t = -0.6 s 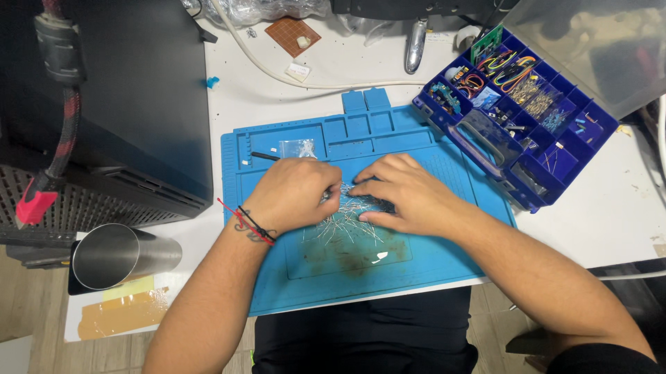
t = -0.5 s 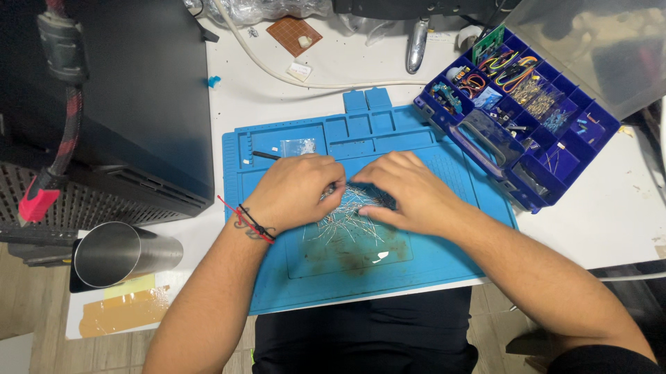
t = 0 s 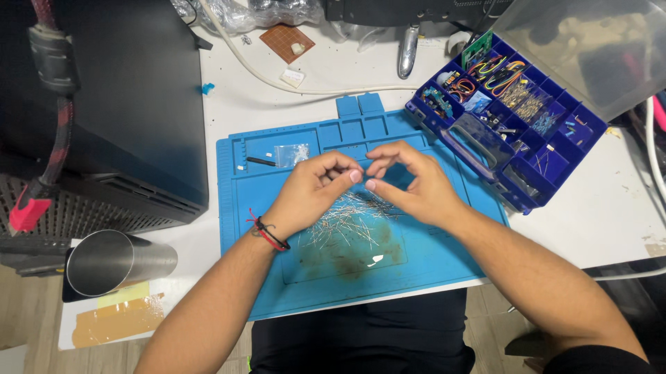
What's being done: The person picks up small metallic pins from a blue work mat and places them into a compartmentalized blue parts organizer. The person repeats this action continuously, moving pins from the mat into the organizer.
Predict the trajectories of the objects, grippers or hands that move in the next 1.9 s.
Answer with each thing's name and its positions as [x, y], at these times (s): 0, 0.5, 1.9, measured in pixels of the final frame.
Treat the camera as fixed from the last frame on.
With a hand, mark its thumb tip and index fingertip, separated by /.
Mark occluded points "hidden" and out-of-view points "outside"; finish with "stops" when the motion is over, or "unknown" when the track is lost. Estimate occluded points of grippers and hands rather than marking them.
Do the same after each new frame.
small metallic pin: [360, 173] [371, 181] [554, 87]
left hand: [354, 174]/[361, 173] [366, 188]/[371, 185] [362, 188]/[363, 181]
right hand: [368, 185]/[368, 158] [375, 176]/[370, 173] [560, 89]/[559, 82]

